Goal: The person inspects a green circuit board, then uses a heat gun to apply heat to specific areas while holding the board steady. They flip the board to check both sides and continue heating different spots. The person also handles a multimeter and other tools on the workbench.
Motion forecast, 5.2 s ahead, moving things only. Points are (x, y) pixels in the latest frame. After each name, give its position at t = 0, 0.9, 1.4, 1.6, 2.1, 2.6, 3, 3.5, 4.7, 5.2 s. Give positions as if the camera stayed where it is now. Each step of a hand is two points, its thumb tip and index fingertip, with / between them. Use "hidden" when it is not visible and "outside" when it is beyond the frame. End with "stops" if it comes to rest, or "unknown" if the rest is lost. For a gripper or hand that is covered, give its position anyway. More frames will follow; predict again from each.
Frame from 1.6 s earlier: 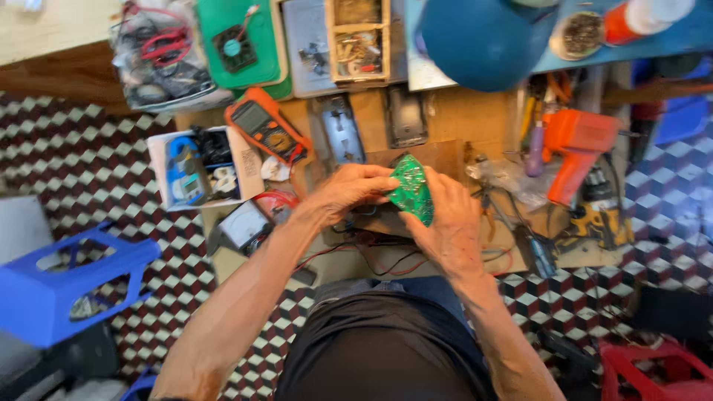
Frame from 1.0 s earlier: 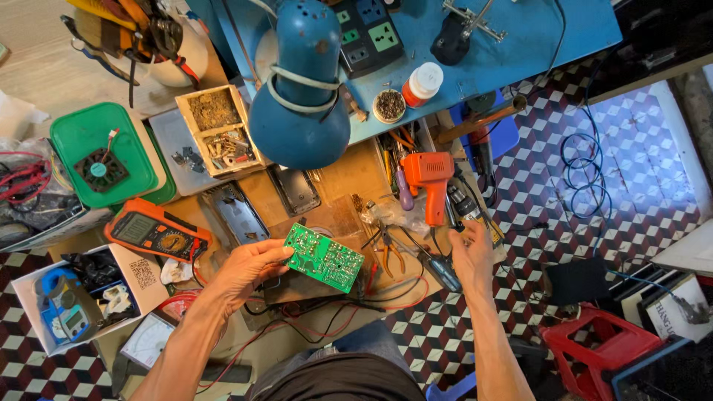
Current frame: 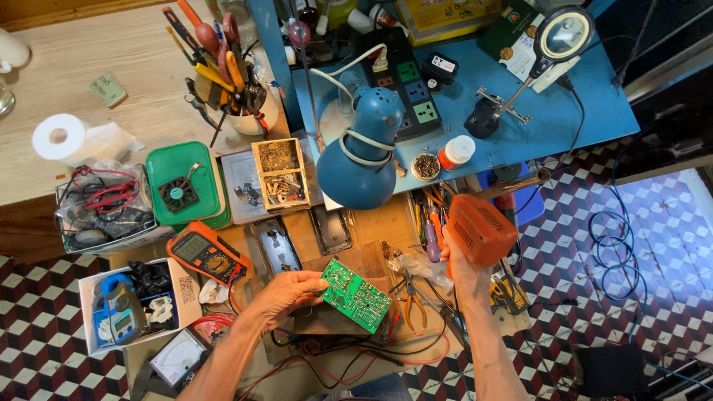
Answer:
orange soldering gun: (479, 231) (467, 217) (477, 207) (477, 205) (484, 241) (425, 327) (418, 323) (414, 322) stops
right hand: (446, 229)/(448, 231) (436, 221)/(444, 212) (445, 214)/(448, 215) (444, 213)/(448, 213) (444, 246)/(448, 242) (387, 341)/(392, 346) (380, 339)/(385, 342) (377, 338)/(382, 338) (373, 337)/(377, 325) (373, 337)/(378, 328)

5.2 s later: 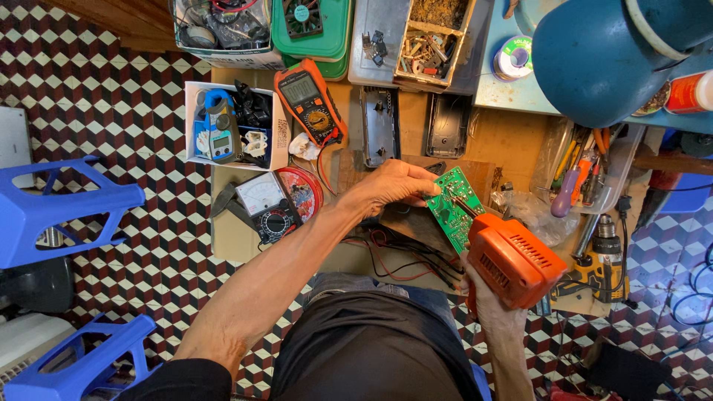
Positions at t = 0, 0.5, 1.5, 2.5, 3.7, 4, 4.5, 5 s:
orange soldering gun: (514, 263) (515, 264) (517, 263) (528, 268) (514, 263) stops

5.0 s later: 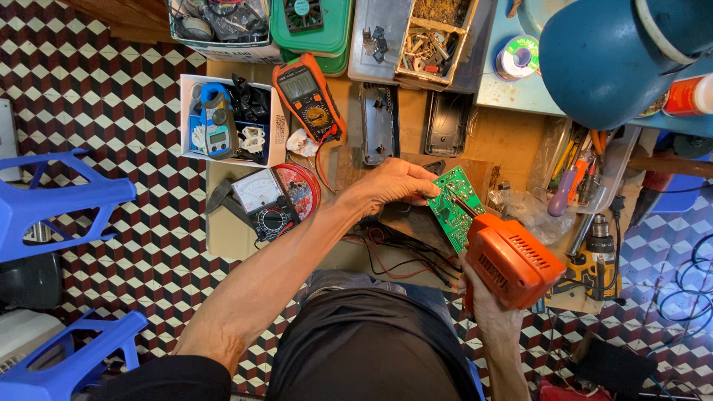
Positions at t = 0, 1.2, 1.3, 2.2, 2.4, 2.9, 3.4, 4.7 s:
right hand: (465, 263)/(472, 256) (467, 261)/(473, 250) (467, 261)/(472, 250) (466, 263)/(470, 260) (465, 264)/(468, 271) (465, 265)/(468, 269) (465, 268)/(468, 272) (463, 277)/(466, 262)

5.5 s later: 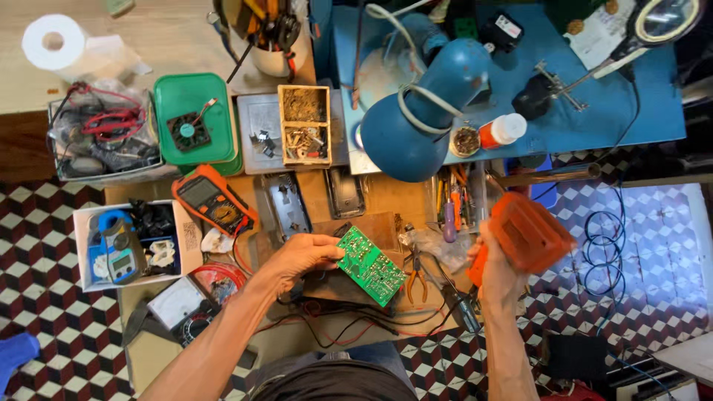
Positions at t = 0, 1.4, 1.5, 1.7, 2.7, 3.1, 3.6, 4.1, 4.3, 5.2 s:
green circuit board: (369, 265) (370, 266) (371, 273) (371, 280) (389, 300) (387, 299) (385, 301) (385, 301) (386, 300) (362, 262)
orange soldering gun: (526, 234) (458, 285) (457, 292) (455, 294) (453, 293) (452, 292) (451, 292) (451, 292) (451, 292) (433, 318)
left hand: (339, 252)/(347, 249) (344, 256)/(349, 249) (345, 268)/(350, 255) (349, 281)/(356, 267) (379, 321)/(379, 295) (376, 324)/(375, 305) (378, 327)/(375, 311) (378, 333)/(377, 315) (378, 331)/(377, 314) (333, 248)/(338, 245)
right hand: (484, 226)/(491, 221) (421, 281)/(427, 271) (421, 287)/(424, 277) (418, 290)/(418, 281) (420, 287)/(418, 275) (415, 285)/(415, 276) (415, 286)/(413, 278) (416, 286)/(415, 276) (417, 287)/(414, 278) (390, 321)/(392, 312)

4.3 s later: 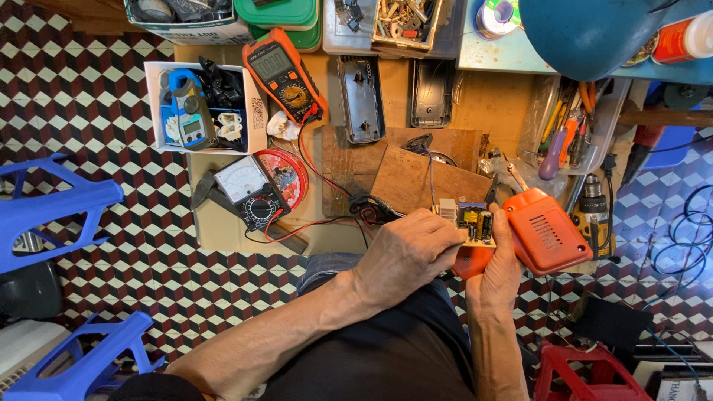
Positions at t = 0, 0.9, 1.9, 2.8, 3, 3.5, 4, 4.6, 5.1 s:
green circuit board: (465, 225) (440, 179) (433, 175) (434, 177) (435, 177) (436, 177) (437, 177) (441, 189) (441, 190)
orange soldering gun: (543, 233) (514, 256) (485, 231) (486, 230) (487, 230) (485, 234) (492, 236) (523, 262) (524, 279)
left hand: (455, 255)/(460, 238) (411, 156)/(414, 154) (410, 155)/(414, 155) (412, 156)/(414, 155) (412, 157)/(416, 156) (413, 156)/(415, 155) (413, 156)/(416, 154) (411, 163)/(416, 160) (411, 150)/(416, 157)
right hand: (502, 219)/(498, 208) (462, 247)/(464, 239) (439, 232)/(443, 229) (440, 228)/(439, 226) (441, 232)/(441, 225) (439, 234)/(440, 228) (442, 234)/(445, 227) (474, 250)/(477, 233) (476, 267)/(486, 251)

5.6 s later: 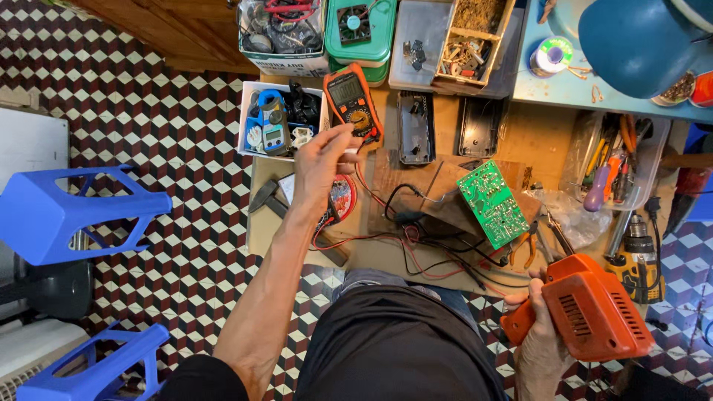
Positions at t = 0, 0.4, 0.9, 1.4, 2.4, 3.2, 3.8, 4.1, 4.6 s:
orange soldering gun: (590, 311) (592, 339) (589, 374) (645, 365) (704, 279) (630, 281) (663, 324) (698, 339) outside
left hand: (346, 137)/(353, 135) (352, 223)/(354, 223) (399, 235)/(398, 235) (428, 249)/(426, 250) (551, 231)/(566, 214) (418, 204)/(418, 190) (477, 197)/(473, 211) (544, 204)/(507, 159) (555, 213)/(557, 202)
right hand: (536, 283)/(540, 270) (545, 303)/(554, 289) (541, 338)/(551, 325) (596, 333)/(595, 329) (662, 252)/(662, 237) (569, 264)/(576, 247) (637, 293)/(653, 278) (668, 311)/(686, 296) (683, 329)/(700, 314)

